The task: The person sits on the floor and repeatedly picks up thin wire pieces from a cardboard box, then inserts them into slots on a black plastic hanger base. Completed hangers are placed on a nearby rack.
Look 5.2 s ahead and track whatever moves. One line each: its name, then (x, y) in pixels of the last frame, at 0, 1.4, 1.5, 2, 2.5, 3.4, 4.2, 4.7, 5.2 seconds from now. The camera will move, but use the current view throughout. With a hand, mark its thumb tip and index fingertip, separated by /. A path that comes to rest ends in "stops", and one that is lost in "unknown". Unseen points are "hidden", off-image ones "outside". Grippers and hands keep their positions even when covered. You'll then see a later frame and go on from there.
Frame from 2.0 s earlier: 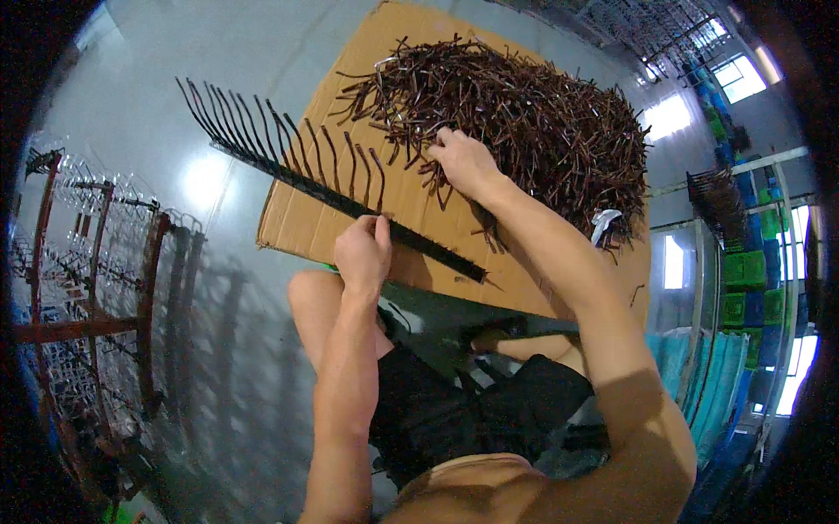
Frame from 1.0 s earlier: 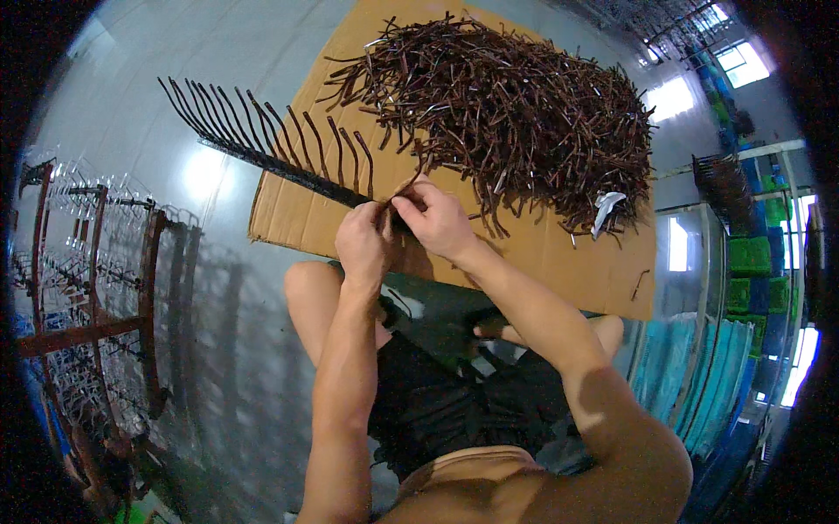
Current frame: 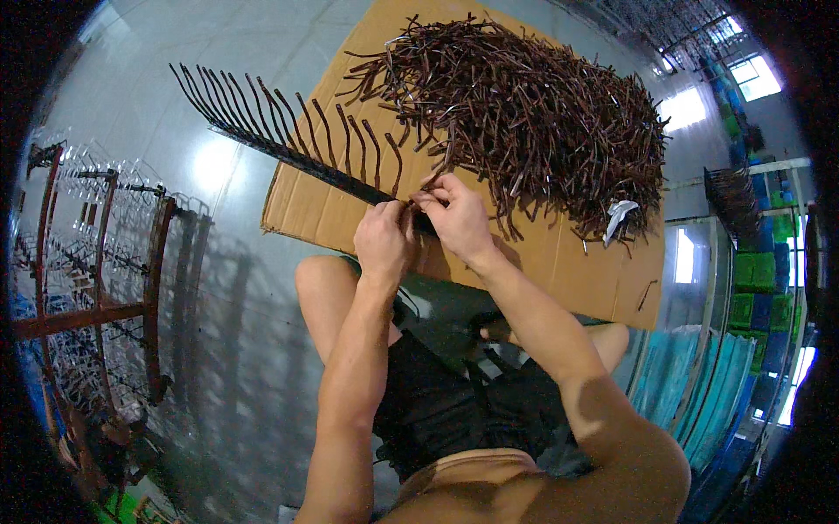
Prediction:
black comb-like hanger base: (336, 178) (319, 176) (317, 175) (318, 174) (319, 173) (305, 169) (321, 179) (309, 174) (305, 169)
bent brown wire piece: (399, 164) (376, 157) (374, 159) (373, 160) hidden hidden hidden hidden hidden
bent brown wire piece: (437, 174) (395, 165) (394, 165) (393, 166) (367, 153) (364, 156) hidden hidden hidden
bent brown wire piece: hidden (428, 180) (432, 179) (421, 184) (382, 160) stops
bent brown wire piece: hidden hidden hidden hidden hidden (412, 178) (401, 172) stops
bent brown wire piece: hidden hidden hidden hidden hidden hidden (421, 172) (436, 189) (441, 188)
right hand: (419, 195)/(424, 191) (415, 195)/(419, 189) (417, 196)/(422, 190) (411, 202)/(416, 196) (453, 155)/(450, 148) (400, 195)/(403, 189) (423, 179)/(425, 172) (427, 196)/(428, 195) (428, 195)/(430, 193)

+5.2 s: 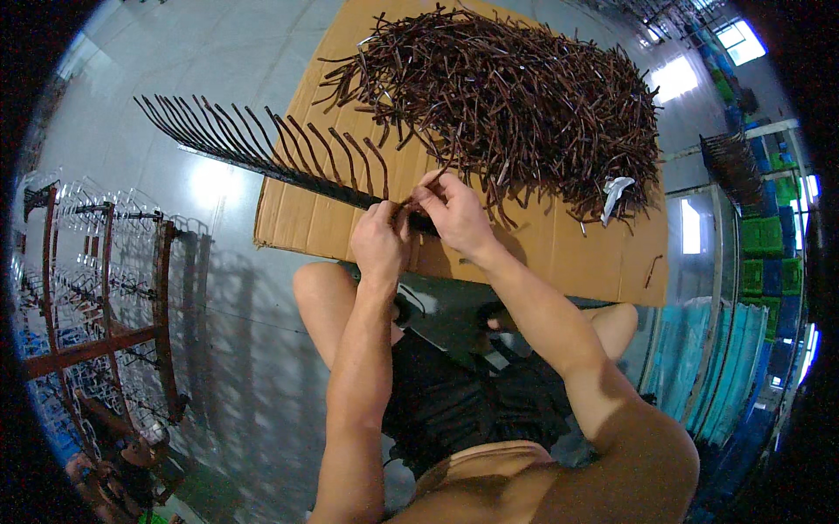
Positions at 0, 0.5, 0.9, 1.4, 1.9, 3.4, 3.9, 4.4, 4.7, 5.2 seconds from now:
black comb-like hanger base: (294, 177) (302, 180) (293, 177) (292, 179) (293, 177) (297, 178) (303, 181) (299, 180) (303, 179) (345, 214)
bent brown wire piece: (430, 182) (399, 171) (396, 169) (391, 167) hidden hidden hidden hidden hidden hidden
bent brown wire piece: hidden hidden (386, 129) (431, 184) (394, 177) (397, 175) hidden hidden hidden hidden
bent brown wire piece: hidden hidden hidden hidden hidden (420, 188) (396, 170) (396, 167) (398, 169) hidden
bent brown wire piece: hidden hidden hidden hidden hidden hidden (449, 190) (465, 195) (458, 192) hidden
left hand: (404, 210)/(396, 213) (392, 210)/(386, 217) (411, 217)/(403, 210) (407, 211)/(400, 210) (402, 212)/(396, 217) (418, 216)/(409, 218) (432, 219)/(422, 216) (434, 214)/(426, 214) (431, 218)/(424, 218) (494, 257)/(479, 259)
right hand: (417, 190)/(420, 188) (414, 163)/(403, 156) (400, 136)/(404, 132) (417, 200)/(418, 192) (405, 212)/(403, 196) (418, 211)/(421, 203) (445, 189)/(449, 182) (451, 200)/(451, 195) (442, 205)/(442, 199) (461, 254)/(451, 234)

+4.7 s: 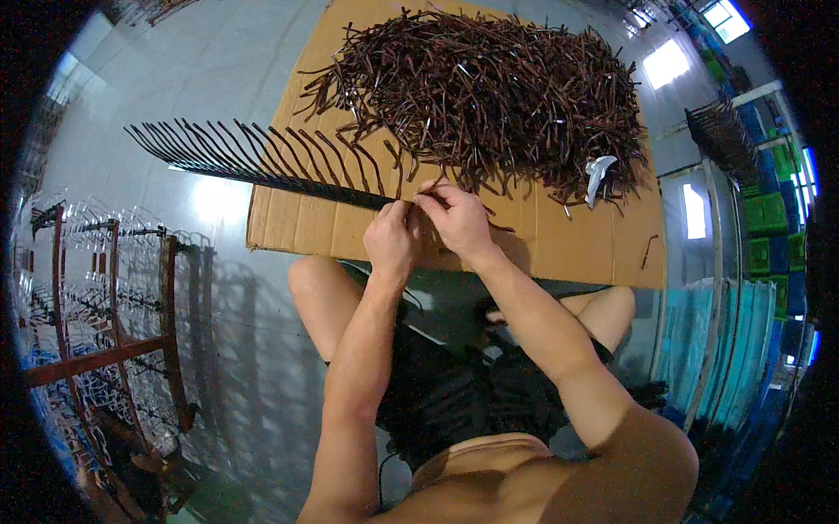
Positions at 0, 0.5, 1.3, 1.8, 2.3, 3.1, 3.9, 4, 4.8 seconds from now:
black comb-like hanger base: (286, 183) (322, 208) (675, 253) (714, 212) (691, 159) (712, 152) stops
black comb-like hanger base: hidden hidden hidden hidden hidden hidden (662, 441) (668, 437) (445, 299)
left hand: (412, 212)/(405, 212) (471, 242)/(457, 245) (563, 225)/(560, 206) (666, 215)/(664, 208) (636, 251)/(634, 249) (543, 369)/(536, 385) (520, 387)/(512, 388) (519, 384)/(508, 385) (390, 311)/(396, 306)
right hand: (418, 197)/(419, 191) (442, 243)/(432, 225) (705, 257)/(695, 254) (705, 203)/(704, 205) (696, 159)/(699, 163) (716, 392)/(715, 394) (688, 450)/(684, 450) (690, 440)/(686, 442) (530, 297)/(519, 288)

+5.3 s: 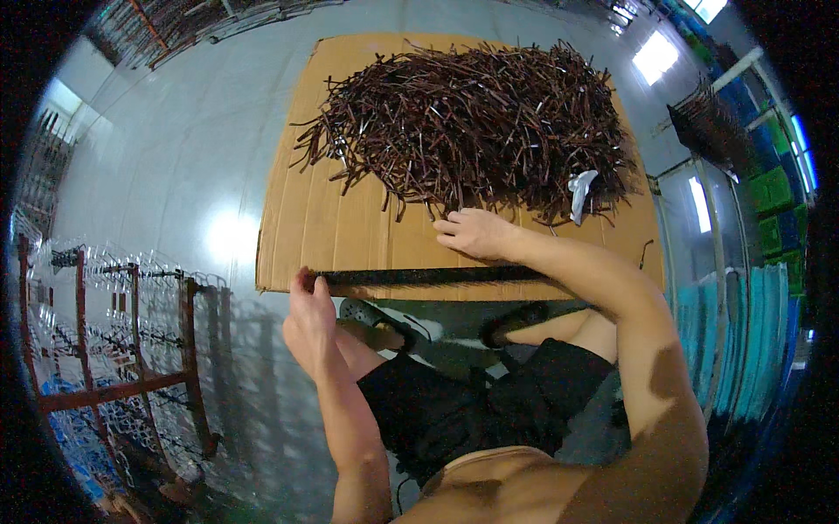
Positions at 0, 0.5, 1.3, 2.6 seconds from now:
black comb-like hanger base: (446, 276) (476, 273) (480, 270) (488, 271)
bent brown wire piece: hidden (451, 222) (378, 205) (354, 213)
left hand: (321, 279)/(306, 272) (355, 264)/(350, 257) (361, 250)/(357, 253) (378, 251)/(367, 247)
right hand: (456, 240)/(448, 236) (450, 213)/(456, 204) (361, 237)/(365, 231) (376, 231)/(378, 228)

